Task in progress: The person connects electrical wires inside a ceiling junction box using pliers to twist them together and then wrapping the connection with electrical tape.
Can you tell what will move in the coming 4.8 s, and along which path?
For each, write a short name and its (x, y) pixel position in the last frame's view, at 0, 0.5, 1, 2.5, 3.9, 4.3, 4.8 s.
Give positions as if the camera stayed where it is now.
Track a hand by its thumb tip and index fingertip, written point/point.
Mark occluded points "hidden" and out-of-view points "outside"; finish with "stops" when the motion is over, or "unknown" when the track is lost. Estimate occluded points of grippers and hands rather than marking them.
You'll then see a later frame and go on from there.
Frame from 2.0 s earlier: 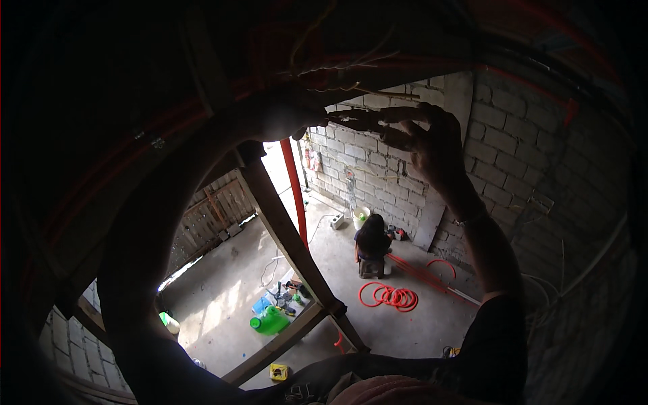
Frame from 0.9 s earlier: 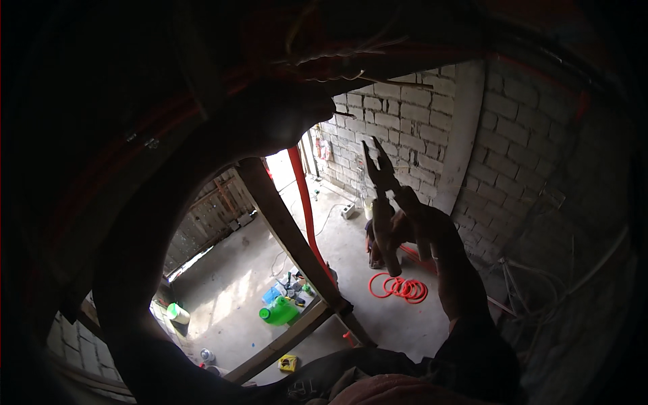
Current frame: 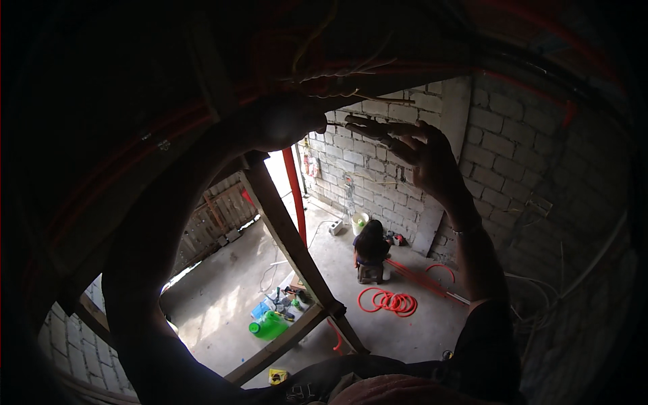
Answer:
combination pliers with pale handles: (386, 134) (377, 129) (374, 132) (397, 151) (376, 129) (376, 130) (381, 133)
right hand: (416, 152)/(390, 143) (408, 146)/(398, 127) (410, 144)/(390, 139) (392, 183)/(386, 181) (410, 147)/(402, 124) (412, 145)/(402, 121) (415, 151)/(402, 133)

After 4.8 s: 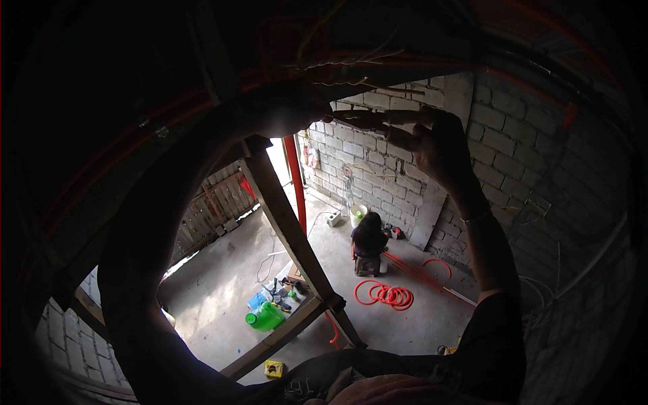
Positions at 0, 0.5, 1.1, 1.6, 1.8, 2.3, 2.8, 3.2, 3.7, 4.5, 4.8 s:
combination pliers with pale handles: (385, 124) (380, 154) (345, 278) (330, 294) (326, 304) (325, 306) (324, 303) (324, 300) stops
short twisted wire splice: (329, 115) (335, 118) (324, 118) (315, 117) stops
left hand: (324, 115)/(320, 118) (316, 115)/(317, 113) (315, 122)/(325, 101) (327, 269)/(325, 255) (335, 282)/(333, 269) (331, 274)/(328, 272) (328, 273)/(328, 270) (328, 274)/(321, 272) (327, 273)/(323, 265) (325, 281)/(315, 283) (318, 285)/(323, 274)
right hand: (418, 143)/(406, 124) (406, 185)/(403, 188) (351, 299)/(344, 292) (327, 315)/(323, 301) (324, 315)/(322, 294) (321, 308)/(323, 291) (321, 311)/(319, 290) (318, 311)/(317, 296) (318, 314)/(315, 303) (317, 316)/(318, 311) (317, 315)/(318, 311)

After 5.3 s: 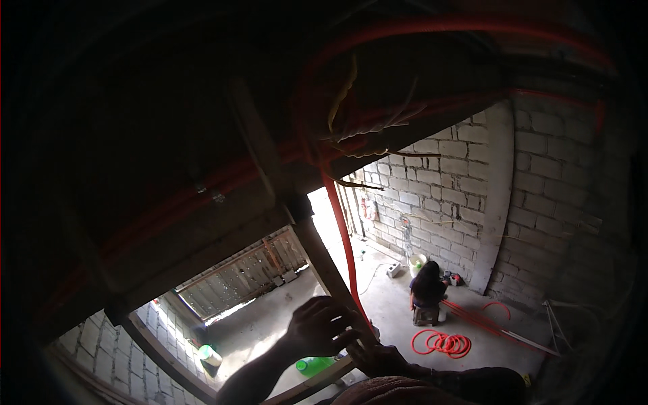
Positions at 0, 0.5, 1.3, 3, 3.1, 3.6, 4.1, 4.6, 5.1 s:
combination pliers with pale handles: (356, 346) (352, 350) (351, 357) (351, 367) (349, 367) (351, 367) (350, 368) (351, 358) (387, 318)
long twisted yellow wire splice: (389, 153) (389, 153) (390, 152) (310, 191) (312, 193) (329, 203) (333, 197) (366, 168) (378, 167)
left hand: (357, 327)/(354, 319) (324, 196)/(320, 181) (354, 179)/(358, 144) (313, 185)/(310, 173) (314, 192)/(311, 178) (324, 200)/(325, 179) (308, 196)/(323, 183) (319, 195)/(324, 161) (358, 288)/(365, 270)
right hand: (359, 362)/(356, 354) (357, 368)/(354, 361) (357, 370)/(360, 367) (358, 373)/(356, 363) (357, 375)/(356, 365) (360, 372)/(356, 363) (357, 377)/(349, 363) (358, 368)/(344, 352) (389, 334)/(380, 331)

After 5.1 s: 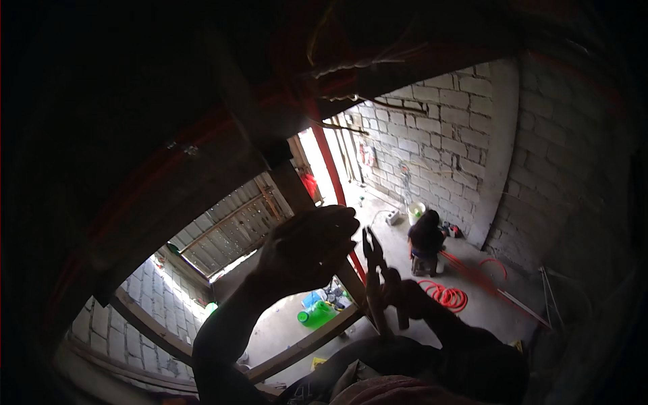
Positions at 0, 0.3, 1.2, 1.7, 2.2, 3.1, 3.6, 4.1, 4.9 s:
combination pliers with pale handles: (380, 271) (381, 247) (369, 249) (388, 236) (387, 229) (393, 226) (383, 185) (347, 181) (350, 161)
left hand: (343, 240)/(351, 219) (372, 259)/(369, 226) (358, 226)/(367, 225) (375, 223)/(384, 207) (390, 214)/(383, 208) (362, 201)/(361, 174) (338, 130)/(337, 125) (337, 131)/(331, 130) (333, 134)/(329, 134)
right hand: (382, 289)/(373, 286) (392, 276)/(380, 280) (379, 291)/(372, 295) (412, 263)/(374, 275) (414, 255)/(371, 272) (392, 256)/(401, 226) (374, 220)/(370, 211) (344, 218)/(334, 198) (339, 202)/(338, 177)

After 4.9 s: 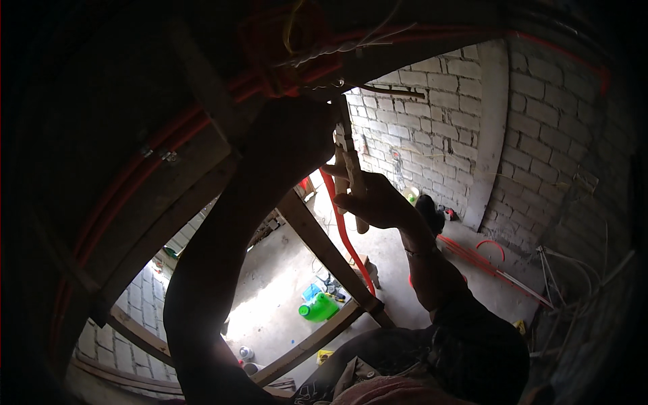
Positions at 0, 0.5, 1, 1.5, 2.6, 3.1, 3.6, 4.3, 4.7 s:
combination pliers with pale handles: (345, 154) (346, 154) (350, 151) (350, 148) (344, 152) (339, 156) (377, 195) (395, 209) (389, 174)
short twisted wire splice: (337, 115) (338, 116) (340, 117) (341, 115) (339, 120) (334, 122) (342, 124) (340, 130) (335, 137)
left hand: (326, 126)/(321, 127) (324, 125)/(323, 123) (326, 126)/(326, 125) (331, 121)/(330, 118) (324, 125)/(322, 125) (323, 129)/(322, 128) (338, 129)/(337, 123) (327, 133)/(326, 126) (313, 139)/(316, 134)
right hand: (336, 200)/(333, 172) (340, 203)/(332, 172) (340, 195)/(337, 175) (338, 187)/(354, 174) (338, 190)/(326, 165) (320, 188)/(327, 166) (372, 220)/(365, 219) (409, 244)/(395, 219) (411, 211)/(399, 196)

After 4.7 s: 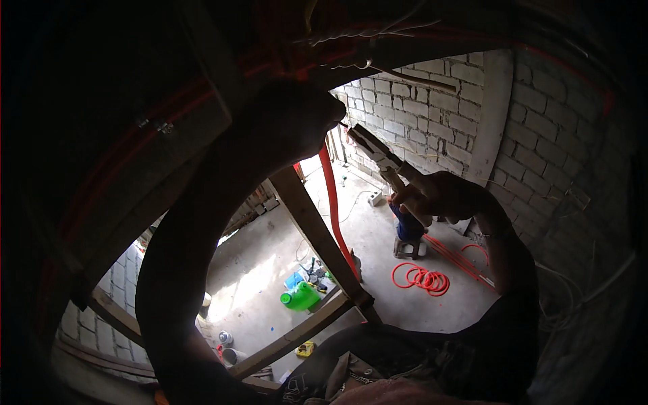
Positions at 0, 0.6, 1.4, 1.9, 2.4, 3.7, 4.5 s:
combination pliers with pale handles: (391, 167) (388, 163) (388, 164) (372, 209) (370, 210) (403, 115) (369, 241)
short twisted wire splice: (342, 124) (337, 124) (338, 125) (338, 130) (346, 110) (348, 103) (342, 109)
left hand: (319, 123)/(323, 119) (321, 129)/(325, 119) (320, 129)/(328, 120) (320, 127)/(325, 121) (317, 115)/(327, 108) (334, 110)/(340, 103) (322, 129)/(329, 108)
right hand: (411, 207)/(398, 191) (413, 205)/(395, 184) (408, 201)/(396, 190) (371, 289)/(360, 287) (380, 258)/(373, 257) (438, 129)/(419, 124) (380, 276)/(369, 265)

